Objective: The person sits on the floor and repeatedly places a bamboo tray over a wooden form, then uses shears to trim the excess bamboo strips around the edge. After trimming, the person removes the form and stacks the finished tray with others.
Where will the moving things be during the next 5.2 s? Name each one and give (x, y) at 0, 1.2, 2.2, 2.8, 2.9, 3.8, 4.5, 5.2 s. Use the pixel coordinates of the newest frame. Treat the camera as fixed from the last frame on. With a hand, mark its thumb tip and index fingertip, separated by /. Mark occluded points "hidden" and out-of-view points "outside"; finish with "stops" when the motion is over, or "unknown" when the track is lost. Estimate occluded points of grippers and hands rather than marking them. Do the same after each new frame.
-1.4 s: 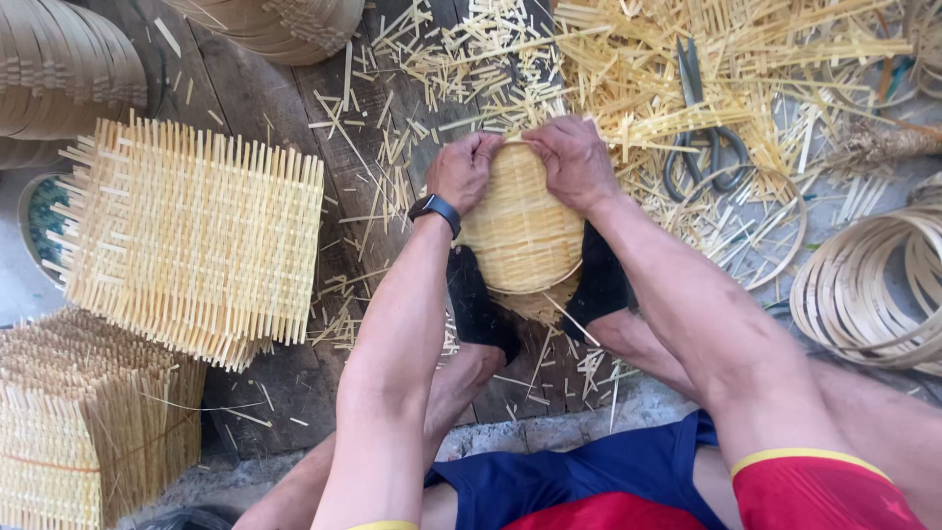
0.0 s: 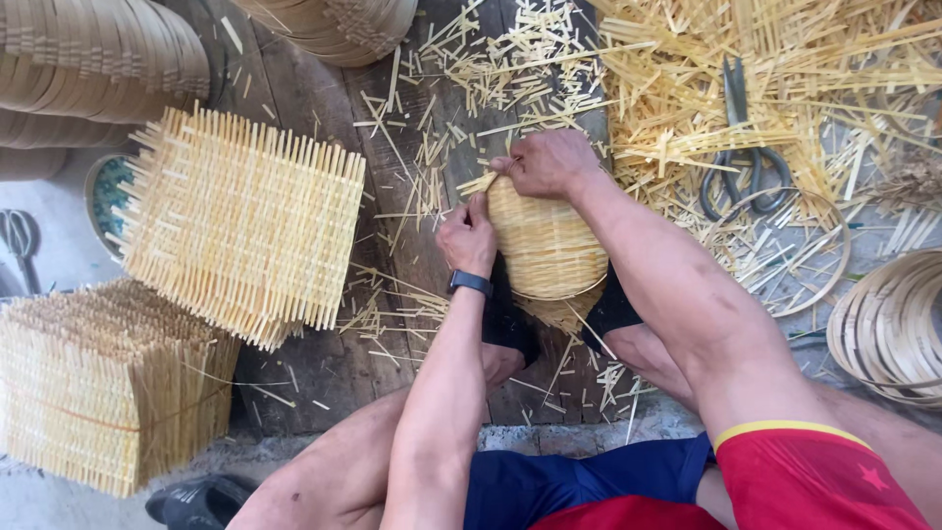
round woven bamboo tray: (548, 236) (564, 191) (569, 191) (588, 184) (581, 195) (584, 204) (602, 216) (591, 219)
round wooden form with handle: hidden (563, 181) (572, 186) (590, 184) (582, 195) (584, 202) (604, 216) (593, 215)
large grey metal shears: (742, 147) (742, 147) (745, 146) (765, 220) (743, 226) (730, 128) (681, 182) (666, 176)
left hand: (480, 196)/(477, 205) (556, 262)/(566, 243) (601, 190)/(571, 138) (609, 200)/(567, 133) (605, 209)/(567, 140) (612, 207)/(547, 153) (624, 232)/(579, 163) (621, 241)/(574, 163)
right hand: (493, 169)/(520, 173) (742, 329)/(755, 317) (742, 194)/(802, 161) (731, 242)/(756, 250) (728, 235)/(748, 240) (722, 150)/(753, 158) (687, 202)/(720, 183) (702, 178)/(702, 174)

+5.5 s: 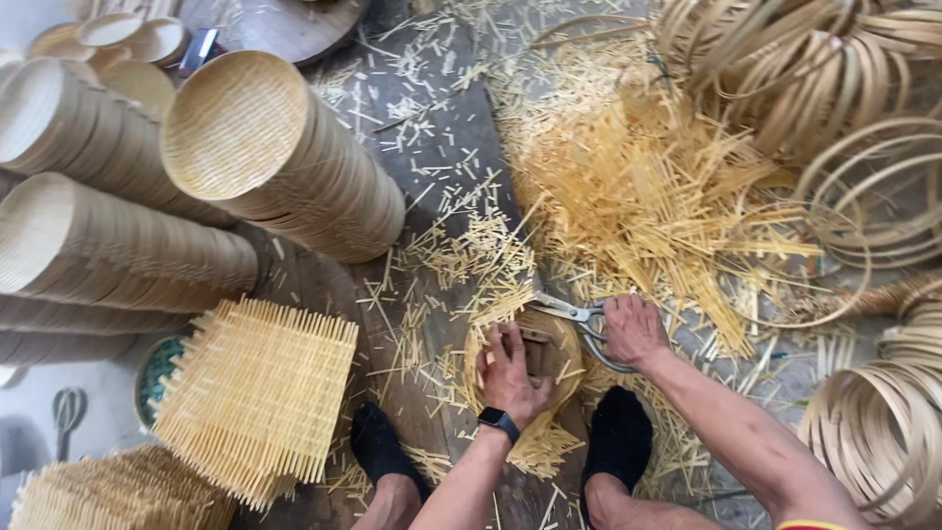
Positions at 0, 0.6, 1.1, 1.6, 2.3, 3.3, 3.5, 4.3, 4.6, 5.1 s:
round woven bamboo tray: (527, 361) (522, 353) (514, 349) (511, 346) (517, 348) (505, 348) (514, 350) (508, 355) stops
round wooden form with handle: (530, 358) (526, 353) (517, 345) (512, 344) (518, 348) (505, 347) (514, 349) (509, 354) (508, 357) (514, 361)
left hand: (547, 384)/(509, 321) (524, 389)/(528, 317) (548, 353)/(491, 313) (542, 362)/(522, 318) (538, 380)/(540, 332) (536, 373)/(487, 310) (532, 376)/(497, 313) (546, 365)/(506, 312) (535, 386)/(529, 326) (527, 394)/(541, 345)
right hand: (614, 334)/(620, 311) (611, 336)/(626, 308) (604, 335)/(617, 323) (605, 319)/(621, 316) (605, 323)/(625, 326) (598, 311)/(616, 308) (586, 322)/(613, 300) (590, 332)/(625, 318) (604, 318)/(612, 314) (594, 315)/(603, 310)

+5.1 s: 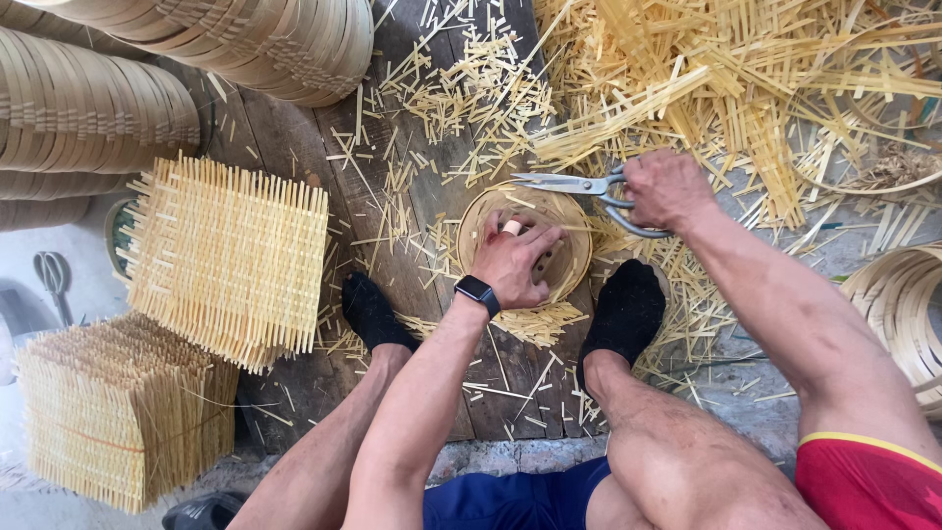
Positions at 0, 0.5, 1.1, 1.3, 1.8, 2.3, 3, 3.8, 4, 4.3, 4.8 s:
round woven bamboo tray: (524, 246) (524, 246) (533, 249) (533, 250) (530, 251) (530, 228) (511, 206) (521, 199) (477, 193) (404, 194) (459, 224)
round wooden form with handle: (527, 247) (527, 246) (540, 248) (540, 249) (532, 253) (524, 224) (515, 218) (556, 226) (583, 246) (530, 235) (557, 248)
large grey metal shears: (601, 187) (692, 154) (703, 161) stops
left hand: (540, 283)/(561, 229) (510, 180)/(493, 162) (552, 187)/(546, 176) (556, 184)/(549, 173) (480, 232)/(469, 226) (477, 265)/(487, 260) (472, 270)/(471, 255) (483, 202)/(494, 185) (412, 195)/(428, 191) (299, 198)/(335, 193) (353, 200)/(376, 210)
right hand: (628, 190)/(641, 183) (694, 199)/(739, 155) (594, 219)/(598, 217) (592, 221)/(600, 223) (592, 249)/(594, 244) (582, 264)/(572, 264) (579, 243)/(591, 230) (566, 235)/(543, 226) (627, 259)/(589, 233) (560, 256)/(547, 215) (589, 253)/(602, 224)

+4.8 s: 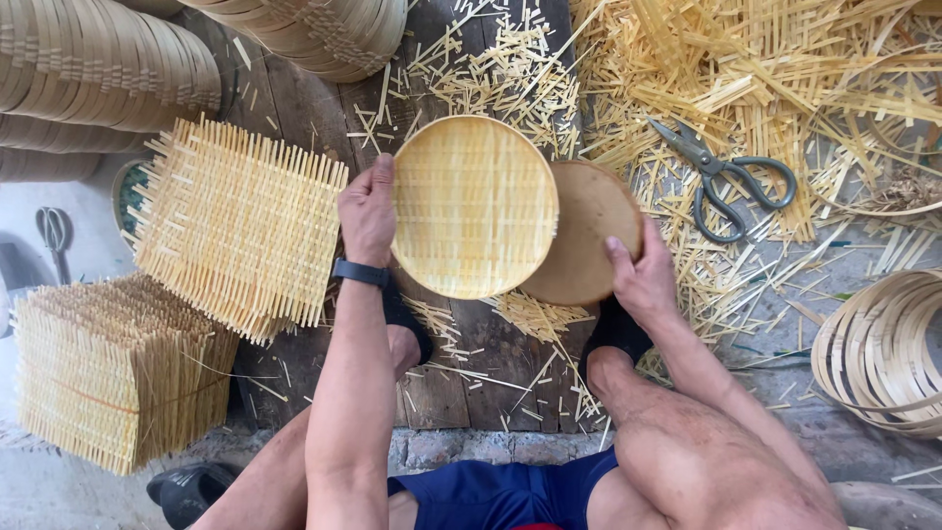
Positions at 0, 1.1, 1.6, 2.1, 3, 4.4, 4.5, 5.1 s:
round woven bamboo tray: (473, 208) outside outside outside outside stops
round wooden form with handle: (580, 233) (532, 221) stops
tall stack of pale bamboo trays: (106, 63) (106, 63) (106, 63) (106, 63) (106, 63) outside outside outside
left hand: (384, 163)/(403, 177) (292, 35)/outside outside outside (125, 145)/(149, 147) (227, 73)/(271, 72) (226, 62)/(274, 61) (232, 47)/(287, 52)
right hand: (610, 241)/(624, 215) (624, 252)/(617, 248) (630, 251)/(625, 248) (630, 253)/(625, 249) (427, 107)/(437, 127) (438, 110)/(450, 136) stops

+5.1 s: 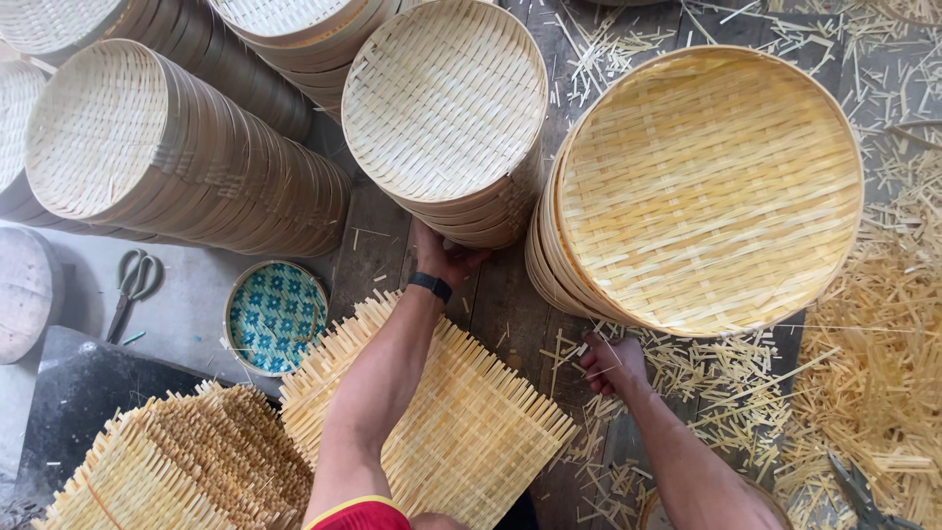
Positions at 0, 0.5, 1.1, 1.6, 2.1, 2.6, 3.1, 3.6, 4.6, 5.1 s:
round woven bamboo tray: (709, 191) (709, 191) (709, 191) (709, 191) (709, 191) (709, 191) (709, 191) (709, 191) (638, 125) (456, 103)
tall stack of yellow bamboo trays: (677, 206) (677, 206) (677, 206) (677, 206) (677, 206) (677, 206) (677, 206) (677, 206) (607, 156) (454, 139)
tall stack of pale bamboo trays: (449, 122) (474, 100) (550, 40) (572, 10) outside (448, 73) stops
tall stack of pale bamboo trays: (297, 44) (297, 44) (297, 44) (297, 44) (297, 44) (353, 67) (387, 41) (408, 60) stops
left hand: (419, 200)/(453, 208) (436, 187)/(471, 194) (476, 158)/(510, 166) (511, 137)/(556, 145) (511, 117)/(559, 119) (437, 200)/(416, 185) (477, 152)/(451, 145) (504, 159)/(498, 163) (491, 174)/(512, 172) (367, 179)/(397, 179)
right hand: (586, 332)/(588, 365) (588, 344)/(590, 375) (605, 348)/(608, 382) (615, 360)/(608, 388) (631, 364)/(621, 388) (621, 365)/(614, 388) (621, 363)/(613, 391) (617, 351)/(611, 386) (632, 230)/(604, 228) (518, 186)/(498, 203)

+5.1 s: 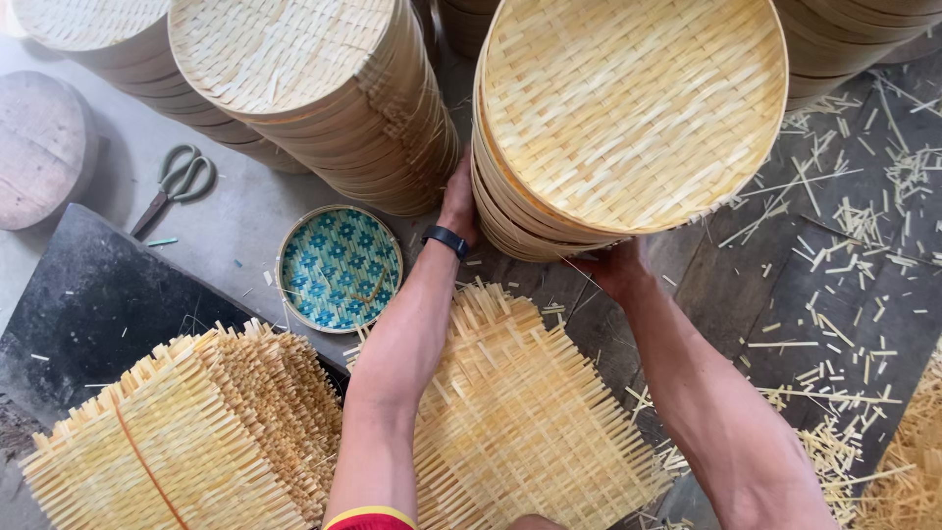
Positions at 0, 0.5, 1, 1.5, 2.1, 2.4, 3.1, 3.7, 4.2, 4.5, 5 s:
round woven bamboo tray: (633, 96) (564, 86) (510, 53) (457, 39) (440, 82) hidden hidden hidden hidden hidden hidden
round wooden form with handle: hidden hidden hidden (701, 525) (701, 525) (701, 525) (669, 514) outside hidden hidden hidden
tall stack of yellow bamboo trays: (606, 135) (550, 124) (493, 125) (458, 113) (461, 127) stops
square woven bamboo mat: (508, 420) (508, 420) (508, 420) (508, 420) (508, 420) (471, 394) (491, 427) (721, 513) (659, 488) (653, 478) (633, 464)
left hand: (467, 147)/(490, 155) (429, 162)/(452, 161) (312, 139)/(282, 90) (316, 43)/(311, 11) (446, 330)/(396, 284) (494, 462)/(487, 415) (472, 502)/(485, 478) outside (597, 482)/(584, 455) (583, 472)/(575, 445) (587, 470)/(571, 433)
right hand: (630, 203)/(591, 213) (586, 176)/(555, 190) (712, 73)/(644, 30) outside/(571, 38) (719, 106)/(673, 104) (800, 350)/(783, 350) outside/(673, 513) outside outside outside/(710, 527) outside

